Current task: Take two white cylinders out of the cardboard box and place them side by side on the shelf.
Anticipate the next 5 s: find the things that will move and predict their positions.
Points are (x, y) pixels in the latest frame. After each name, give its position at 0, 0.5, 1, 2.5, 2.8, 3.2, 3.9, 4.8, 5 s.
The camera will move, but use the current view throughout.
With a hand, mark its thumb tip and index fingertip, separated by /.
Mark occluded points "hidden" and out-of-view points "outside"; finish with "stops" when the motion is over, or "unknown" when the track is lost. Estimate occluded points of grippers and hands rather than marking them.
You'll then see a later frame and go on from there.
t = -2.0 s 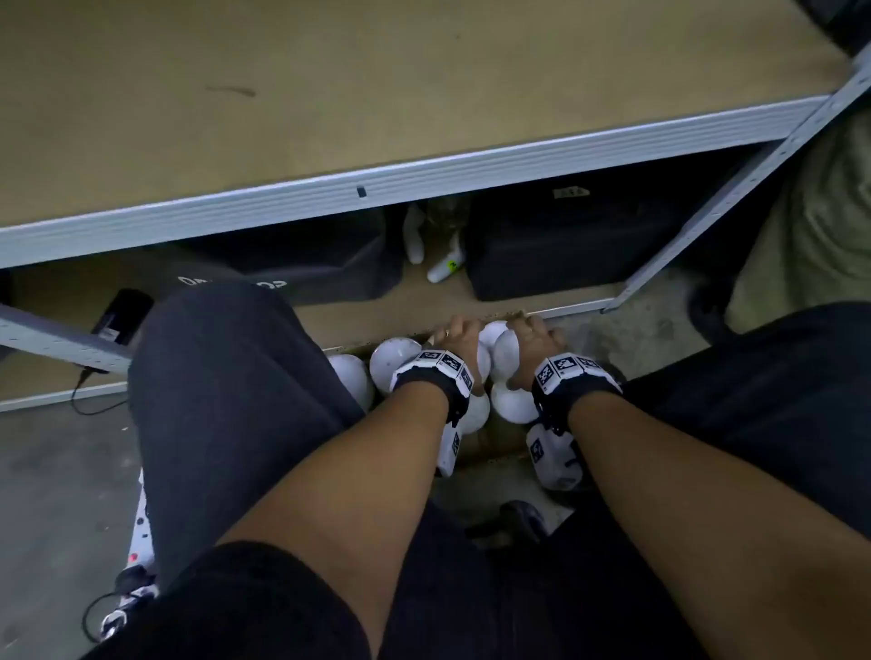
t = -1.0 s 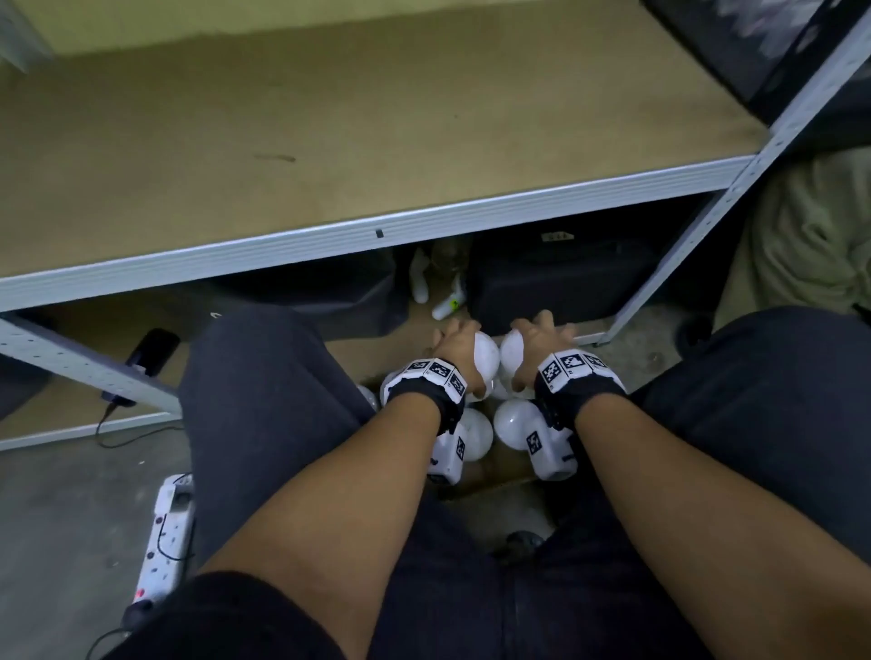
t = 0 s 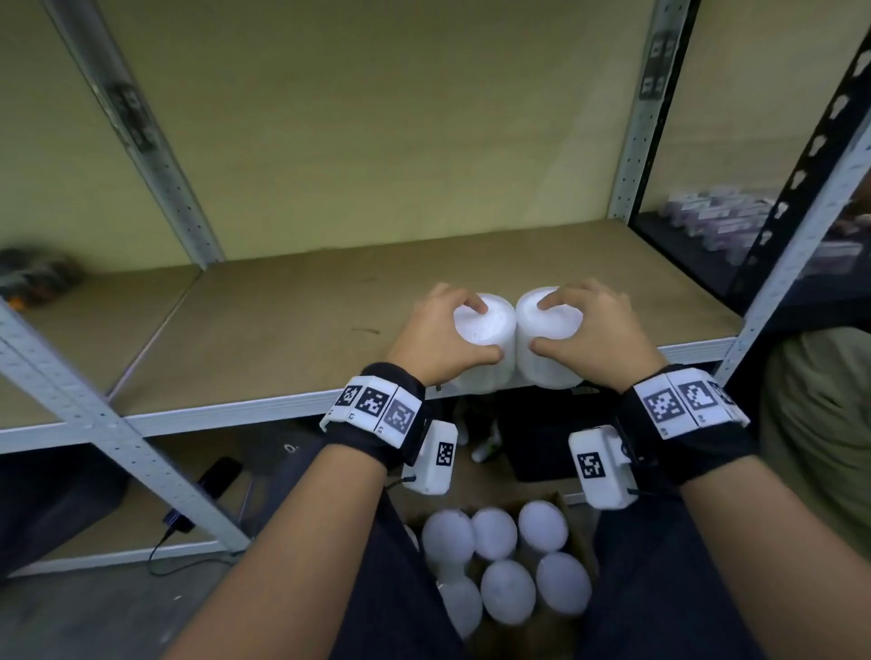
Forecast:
white cylinder: (482, 342) (481, 316) (484, 315) (501, 267) (503, 247) (504, 226) (507, 218) (493, 223) (493, 223)
white cylinder: (547, 336) (536, 312) (537, 311) (540, 261) (539, 244) (536, 223) stops
left hand: (502, 350)/(487, 313) (498, 318)/(484, 292) (493, 313)/(485, 286) (501, 264)/(505, 263) (503, 244)/(506, 242) (502, 224)/(507, 221) (503, 215)/(510, 209) (453, 340)/(447, 304) (432, 411)/(427, 374)
right hand: (530, 345)/(537, 310) (522, 320)/(527, 293) (531, 315)/(536, 287) (551, 256)/(547, 255) (549, 237)/(545, 237) (547, 212)/(541, 217) (545, 212)/(542, 202) (489, 327)/(486, 305) (469, 370)/(465, 354)

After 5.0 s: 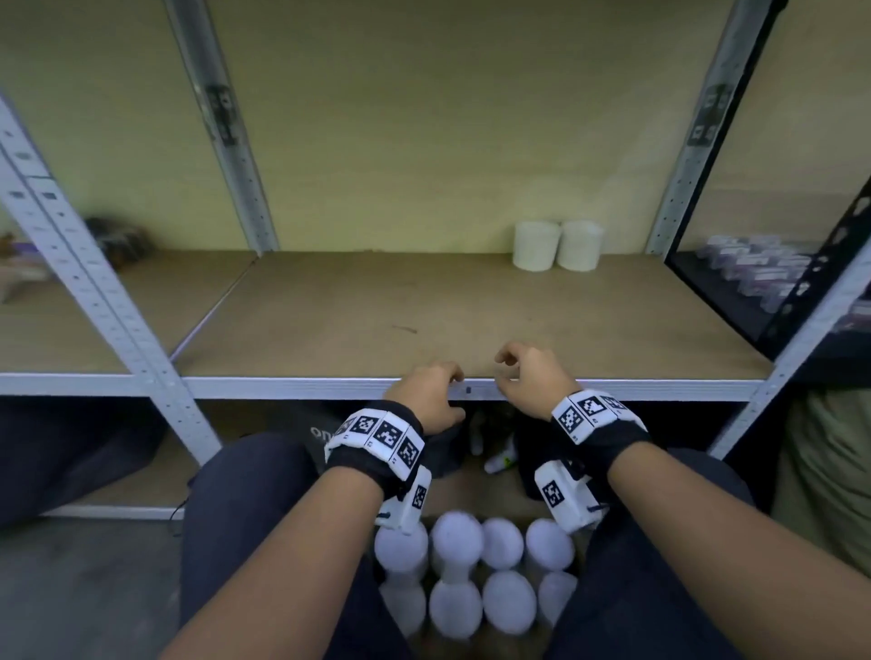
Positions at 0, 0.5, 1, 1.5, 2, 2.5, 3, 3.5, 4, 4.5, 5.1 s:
white cylinder: (401, 550) (401, 550) (415, 537) (416, 537) (431, 481) (435, 409) (454, 339) (459, 338) (461, 339) (458, 319) (459, 277)
white cylinder: (457, 543) (457, 543) (449, 547) (448, 546) (463, 485) (485, 412) (509, 345) (511, 347) (512, 345) (507, 326) (498, 282)
left hand: (462, 410)/(460, 376) (423, 519)/(418, 484) (417, 564)/(419, 514) (415, 571)/(413, 517) (433, 520)/(428, 460) (442, 436)/(440, 370) (466, 350)/(455, 302) (474, 345)/(460, 312) (462, 339)/(466, 325) (448, 312)/(461, 305) (452, 267)/(460, 262)
right hand: (501, 377)/(498, 362) (457, 500)/(455, 474) (444, 570)/(450, 512) (447, 559)/(445, 510) (463, 518)/(458, 459) (484, 434)/(473, 365) (497, 358)/(503, 313) (498, 347)/(507, 311) (520, 338)/(510, 332) (518, 311)/(506, 310) (505, 264)/(499, 266)

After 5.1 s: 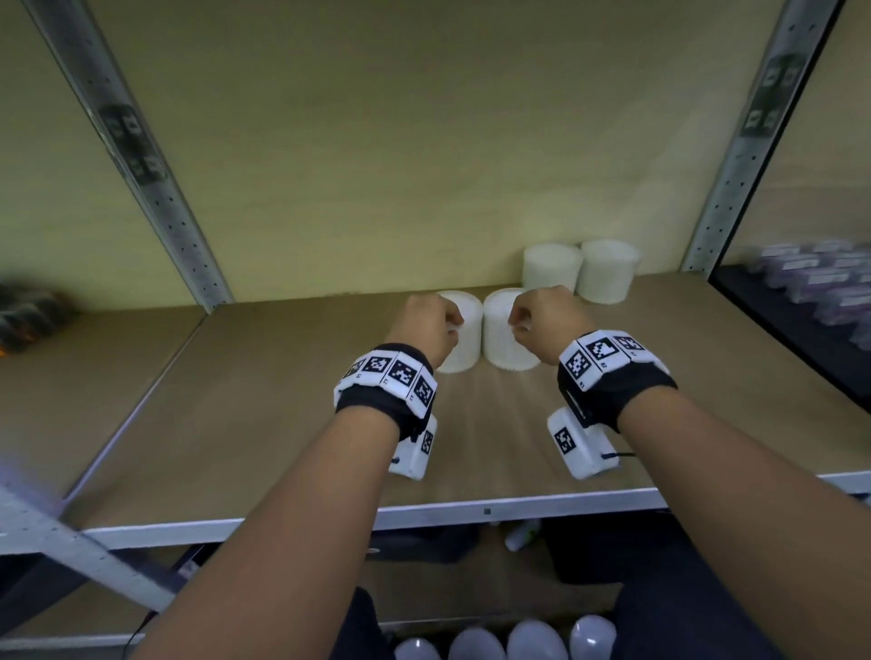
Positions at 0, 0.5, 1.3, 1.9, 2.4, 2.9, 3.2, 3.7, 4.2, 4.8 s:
white cylinder: (460, 331) (458, 298) (459, 282) (450, 278) stops
white cylinder: (509, 328) (501, 292) (504, 278) stops
white cylinder: outside outside outside outside outside outside outside outside outside (563, 640)
left hand: (450, 329)/(460, 319) (449, 287)/(458, 281) (462, 294)/(457, 264) (523, 403)/(507, 356) (570, 570)/(556, 525) outside/(560, 658) outside outside outside outside/(568, 581)
right hand: (522, 321)/(512, 321) (509, 281)/(507, 283) (509, 295)/(507, 259) (577, 409)/(567, 364) (609, 565)/(609, 525) outside outside outside outside outside/(595, 595)

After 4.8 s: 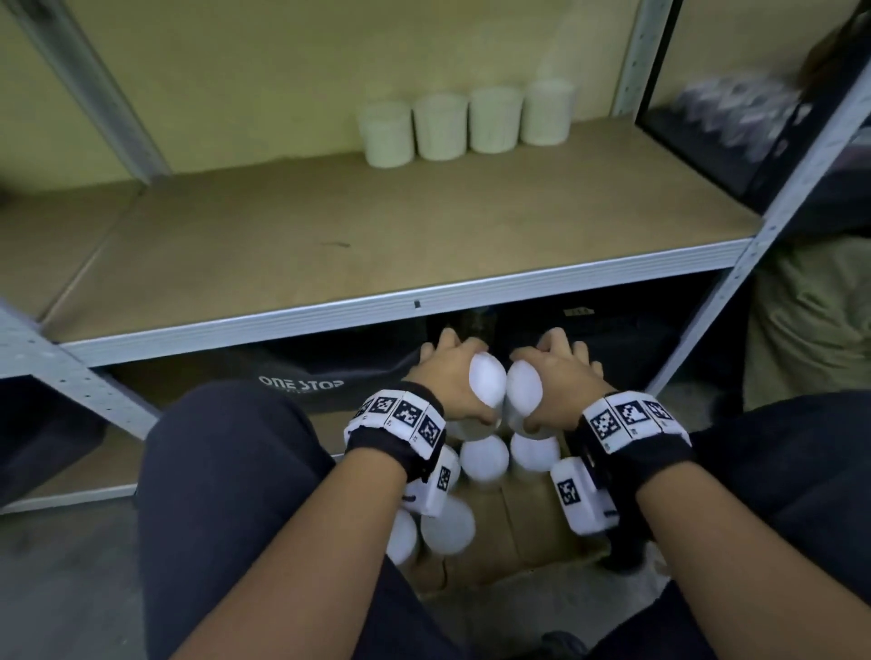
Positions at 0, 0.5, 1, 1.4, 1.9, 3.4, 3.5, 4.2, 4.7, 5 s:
white cylinder: (482, 392) (434, 289) (400, 229) (392, 239) (390, 237) (299, 186) (295, 181) (292, 151) stops
white cylinder: (527, 396) (508, 288) (468, 225) (456, 233) (458, 231) (349, 173) (342, 168) (335, 146) stops
left hand: (494, 422)/(488, 355) (453, 304)/(441, 231) (418, 228)/(400, 176) (407, 236)/(391, 192) (382, 225)/(386, 213) (277, 169)/(287, 164) (272, 161)/(281, 157) (271, 146)/(279, 127) (286, 151)/(276, 121) (316, 197)/(306, 165)
right hand: (524, 428)/(509, 363) (492, 311)/(485, 245) (448, 237)/(445, 195) (436, 239)/(438, 203) (472, 236)/(459, 212) (357, 154)/(340, 147) (348, 148)/(333, 141) (344, 140)/(332, 128) (349, 154)/(338, 130) (364, 199)/(356, 175)

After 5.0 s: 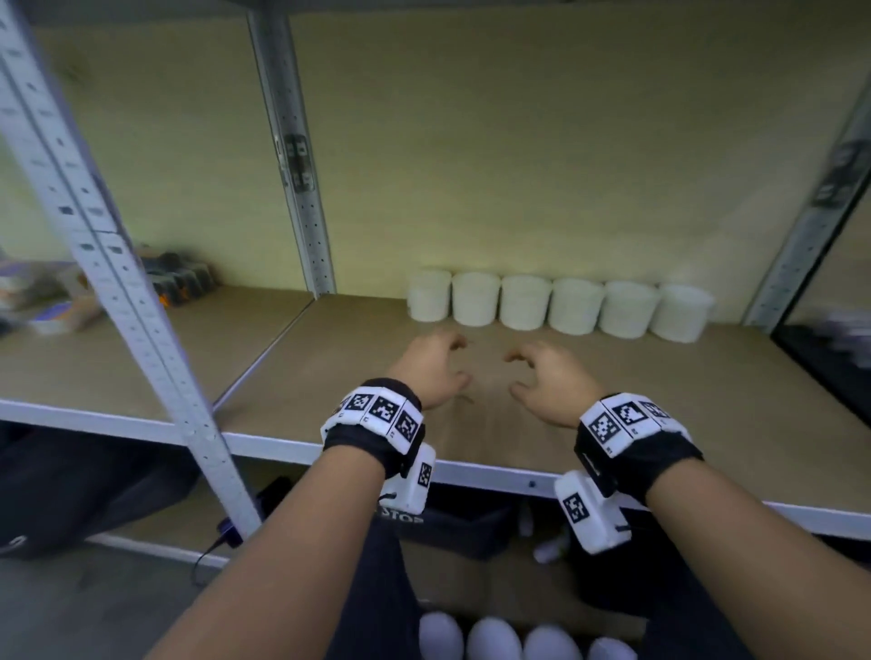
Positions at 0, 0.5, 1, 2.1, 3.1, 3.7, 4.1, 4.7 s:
white cylinder: outside outside outside outside (561, 571) (556, 430) (554, 423) (562, 425)
white cylinder: outside outside outside outside (624, 587) (620, 433) (615, 428) (622, 430)
left hand: (470, 373)/(466, 341) (497, 530)/(490, 495) (482, 653)/(475, 619) outside (572, 591)/(566, 500) (569, 441)/(555, 396) (570, 435)/(558, 385) (554, 420)/(561, 405)
right hand: (511, 384)/(505, 357) (531, 534)/(527, 501) (524, 651)/(532, 636) outside (606, 618)/(602, 517) (595, 442)/(605, 401) (593, 429)/(609, 393) (623, 428)/(620, 413)

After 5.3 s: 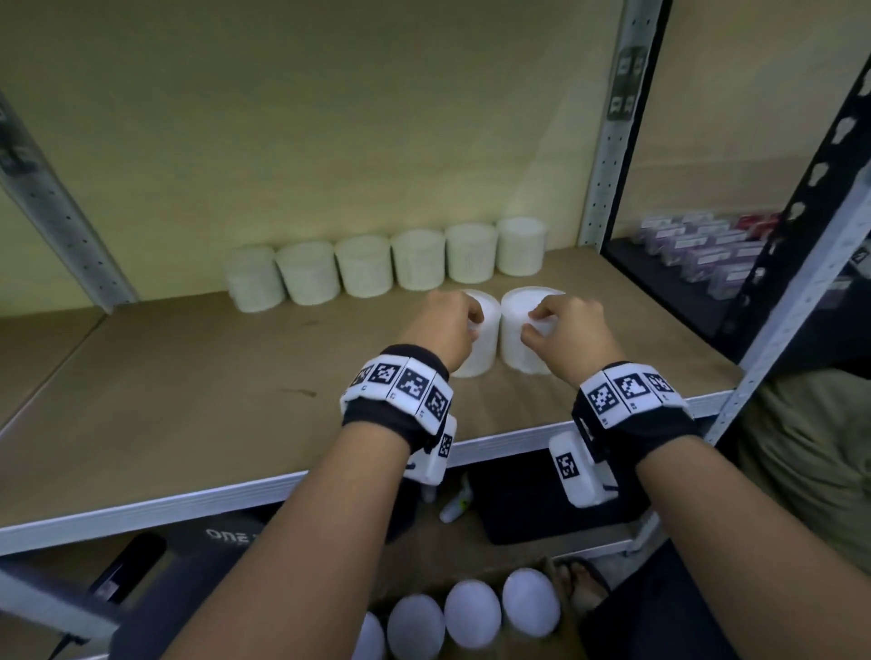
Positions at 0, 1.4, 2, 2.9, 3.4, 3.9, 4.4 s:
white cylinder: (475, 332) (495, 269) (489, 288) stops
white cylinder: (528, 328) (547, 264) (546, 281) stops
white cylinder: (472, 614) (472, 614) (472, 614) (484, 612) (484, 613) (488, 595) (476, 538)
white cylinder: (531, 601) (531, 601) (531, 601) (521, 599) (524, 607) (525, 586) (539, 542)
left hand: (469, 326)/(478, 311) (513, 295)/(502, 268) (506, 497)/(503, 472) (485, 641)/(484, 589) (481, 645)/(487, 584) (492, 639)/(485, 569) (495, 585)/(476, 495)
right hand: (531, 325)/(533, 316) (550, 300)/(551, 280) (554, 490)/(552, 469) (516, 600)/(521, 580) (526, 641)/(516, 579) (525, 628)/(521, 560) (530, 594)/(521, 505)

